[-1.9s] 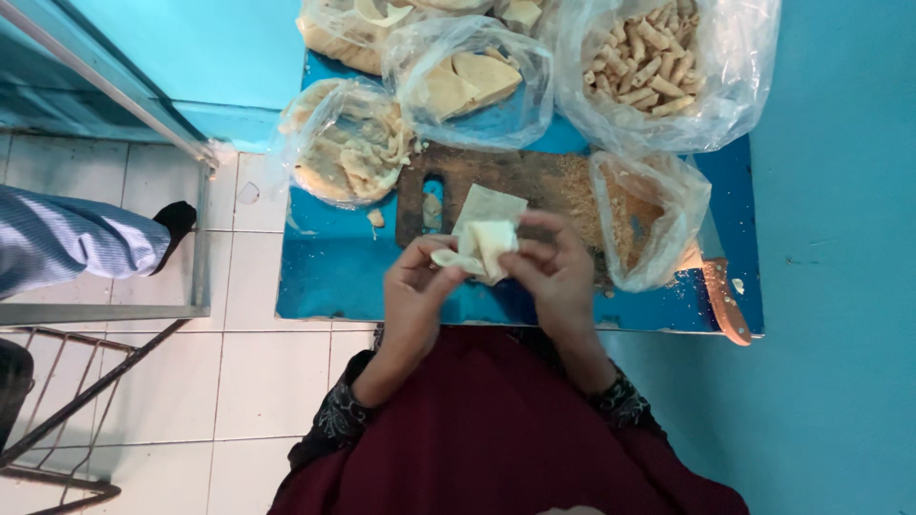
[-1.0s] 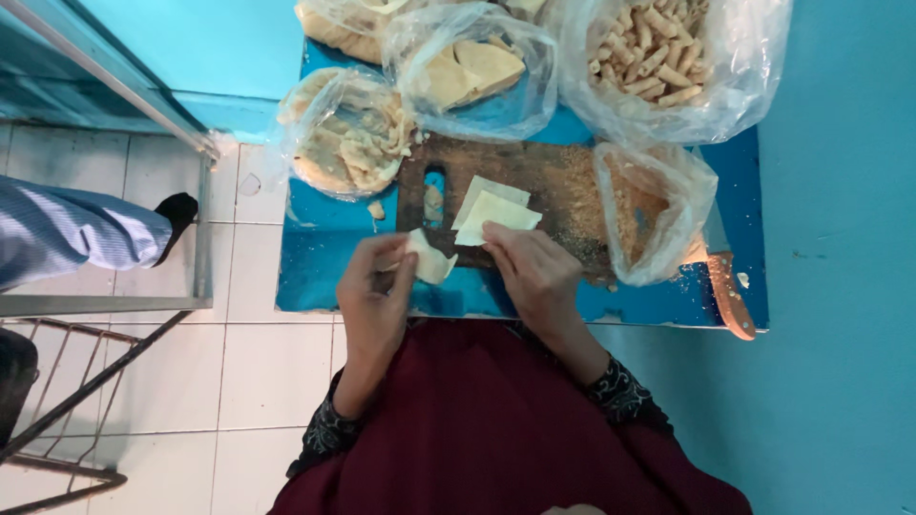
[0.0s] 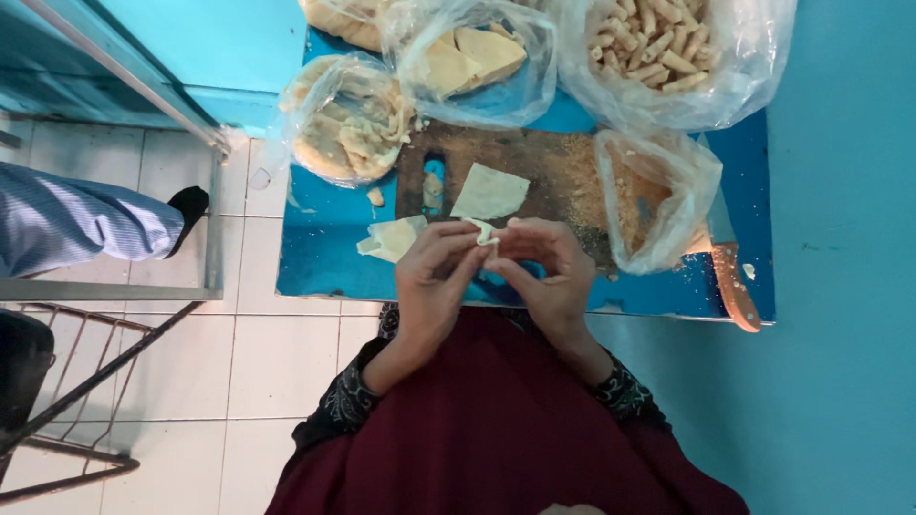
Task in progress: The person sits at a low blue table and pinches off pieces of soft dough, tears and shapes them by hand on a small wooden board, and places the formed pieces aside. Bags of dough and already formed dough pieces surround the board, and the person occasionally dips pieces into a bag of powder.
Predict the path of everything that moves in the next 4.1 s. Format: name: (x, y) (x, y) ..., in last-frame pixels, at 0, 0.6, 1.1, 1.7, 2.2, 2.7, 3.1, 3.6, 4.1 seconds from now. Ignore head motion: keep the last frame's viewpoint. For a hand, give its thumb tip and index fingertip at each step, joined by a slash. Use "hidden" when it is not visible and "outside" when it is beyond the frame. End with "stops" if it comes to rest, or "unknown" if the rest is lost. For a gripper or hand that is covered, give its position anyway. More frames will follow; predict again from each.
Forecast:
thin pale square dough sheet: (485, 233) (539, 220) (499, 202) stops
thin pale dough sheet with rounded edge: hidden (469, 233) (418, 225) (491, 244) (505, 235) stops
left hand: (478, 250)/(478, 237) (434, 238)/(437, 229) (391, 245)/(394, 237) (473, 253)/(464, 231) (482, 231)/(484, 210) (487, 243)/(487, 226) stops
right hand: (497, 260)/(517, 226) (579, 209)/(596, 188) (491, 237)/(504, 207) (517, 248)/(532, 197) (520, 226)/(534, 190) (556, 185)/(490, 151) (389, 105)/(357, 91) (369, 97)/(346, 103) (394, 104)/(383, 106)

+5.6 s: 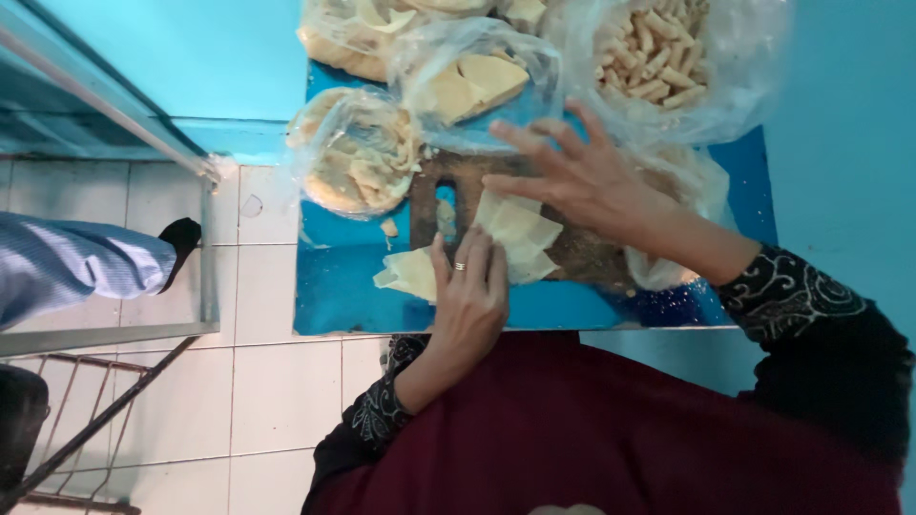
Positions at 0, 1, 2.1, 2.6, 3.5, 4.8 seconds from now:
left hand: (496, 273)/(493, 243) (500, 275)/(497, 246) (496, 272)/(495, 251) (498, 272)/(495, 250) (487, 274)/(490, 257) (461, 268)/(461, 251)
right hand: (544, 171)/(479, 177) (471, 147)/(450, 165) (554, 188)/(499, 185) (561, 195)/(506, 198) (691, 237)/(669, 188) (734, 233)/(750, 201)

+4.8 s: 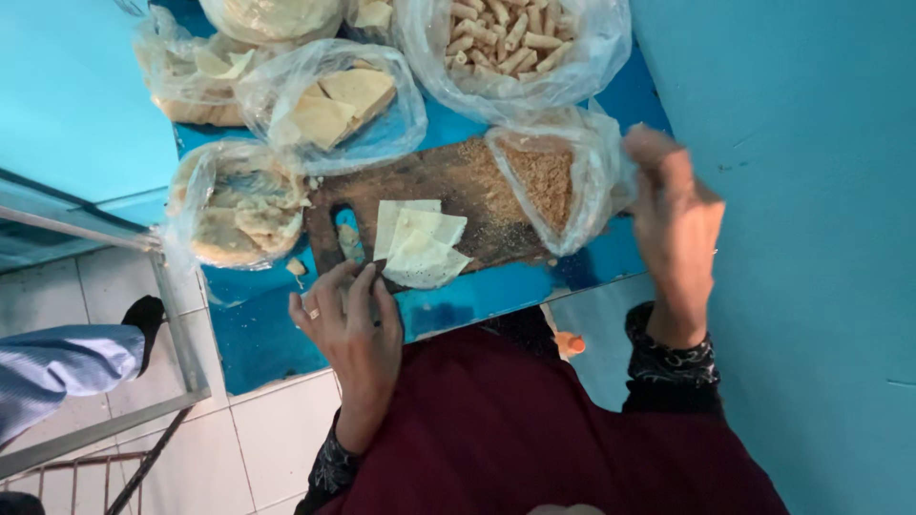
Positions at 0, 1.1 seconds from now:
thin pale dough sheet with rounded edge: (425, 265) (406, 264)
right hand: (626, 179)/(627, 146) (421, 276)/(412, 256)

